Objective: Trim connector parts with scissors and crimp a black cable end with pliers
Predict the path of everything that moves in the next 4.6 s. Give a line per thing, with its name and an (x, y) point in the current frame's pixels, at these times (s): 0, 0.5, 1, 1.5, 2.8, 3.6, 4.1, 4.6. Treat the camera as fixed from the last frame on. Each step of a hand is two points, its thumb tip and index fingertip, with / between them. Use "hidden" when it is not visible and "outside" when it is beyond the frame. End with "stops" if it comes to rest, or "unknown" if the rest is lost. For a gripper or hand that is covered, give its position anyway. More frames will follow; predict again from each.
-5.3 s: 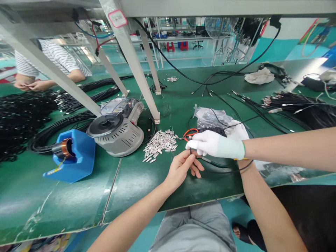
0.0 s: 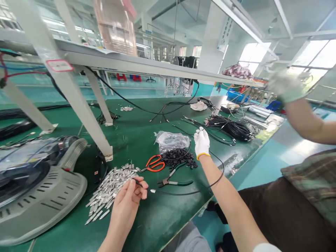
black cable with white label: (222, 174) (227, 179) (227, 180) (224, 176) (187, 177) (102, 171) outside outside
left hand: (137, 180)/(142, 179) (144, 181)/(148, 180) (144, 181)/(148, 180) (142, 181)/(148, 181) outside/(33, 206) outside (141, 222)/(142, 224) (136, 226)/(139, 225)
right hand: (202, 131)/(200, 129) (206, 135)/(203, 133) (205, 136)/(202, 134) (183, 132)/(182, 130) (202, 164)/(193, 160) (102, 186)/(102, 186) (164, 194)/(158, 188) (150, 196)/(151, 195)

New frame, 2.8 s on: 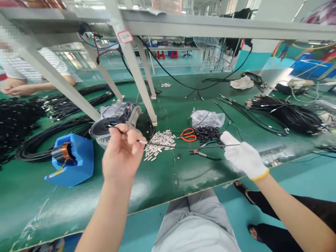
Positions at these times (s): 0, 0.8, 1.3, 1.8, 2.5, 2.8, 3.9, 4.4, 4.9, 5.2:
black cable with white label: (220, 146) (153, 125) (129, 167) (129, 167) (133, 164) (134, 162) (152, 156) (152, 156) (149, 156) (141, 158)
small black connector piece: (178, 157) (178, 157) (178, 157) (181, 156) (192, 145) hidden hidden hidden hidden hidden
left hand: (109, 130)/(123, 131) (130, 223)/(132, 207) (176, 169)/(176, 171) (172, 170)/(174, 171) (180, 160)/(182, 160) stops
right hand: (238, 141)/(227, 136) (153, 135)/(152, 136) (194, 157)/(189, 151) (182, 155)/(183, 155) (194, 144)/(191, 143) (197, 142)/(194, 142) (208, 133)/(204, 131) (208, 133)/(205, 131) stops

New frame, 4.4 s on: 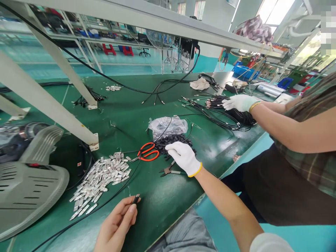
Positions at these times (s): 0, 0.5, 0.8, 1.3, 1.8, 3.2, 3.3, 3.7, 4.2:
black cable with white label: (74, 224) (63, 230) (35, 249) outside outside outside outside outside outside
left hand: (137, 206)/(137, 199) (137, 205)/(138, 200) (137, 204)/(139, 200) (136, 206)/(140, 202) (135, 210)/(140, 205) (134, 215)/(138, 208) (134, 215)/(138, 209) (135, 217)/(138, 210) (136, 220)/(139, 212)
right hand: (170, 151)/(166, 149) (172, 149)/(167, 147) (173, 149)/(168, 147) (182, 152)/(178, 145) (180, 163)/(176, 157) (149, 158)/(147, 154) unknown

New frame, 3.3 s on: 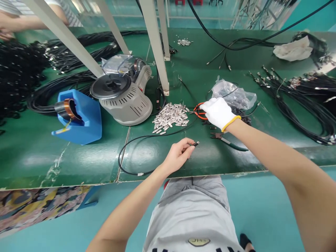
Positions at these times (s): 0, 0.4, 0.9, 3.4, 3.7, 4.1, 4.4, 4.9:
plain black cable: (228, 94) (228, 94) (228, 94) (335, 113) (295, 229) (267, 213) (250, 189) (211, 92)
left hand: (195, 148)/(195, 146) (195, 149)/(195, 147) (196, 151)/(195, 148) (204, 81)/(209, 84) (259, 177)/(242, 178) outside outside (204, 135)/(204, 130)

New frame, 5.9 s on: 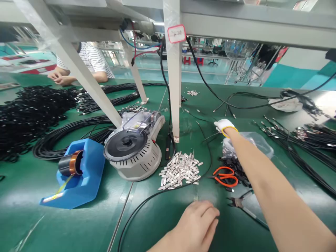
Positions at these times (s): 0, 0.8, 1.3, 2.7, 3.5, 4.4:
black cable with white label: (142, 204) (142, 204) (153, 211) (137, 198) (124, 194) (123, 191)
plain black cable: (213, 127) (220, 156) stops
orange-handled scissors: (223, 177) (222, 177) (245, 174) (229, 213) (234, 229) (230, 243)
left hand: (215, 224)/(221, 218) (223, 225)/(222, 224) outside (215, 231)/(217, 230) (218, 232)/(214, 226) (220, 235)/(218, 230)
right hand: (214, 121)/(217, 119) (238, 183)/(230, 178) (262, 196)/(254, 174) (227, 230)/(221, 201) (224, 238)/(220, 209) (225, 242)/(236, 238)

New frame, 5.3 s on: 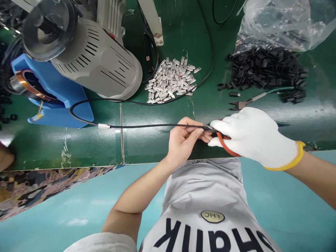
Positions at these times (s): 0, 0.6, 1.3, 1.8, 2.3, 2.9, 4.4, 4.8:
black cable with white label: (87, 101) (86, 98) (78, 83) (72, 75) (71, 75) (79, 89) (86, 95) (85, 98)
right hand: (215, 136)/(229, 135) (215, 138)/(229, 138) (212, 143)/(229, 139) (209, 141)/(227, 140) (213, 137)/(225, 139) (212, 140)/(227, 139) (210, 144)/(227, 140) (213, 141)/(227, 139)

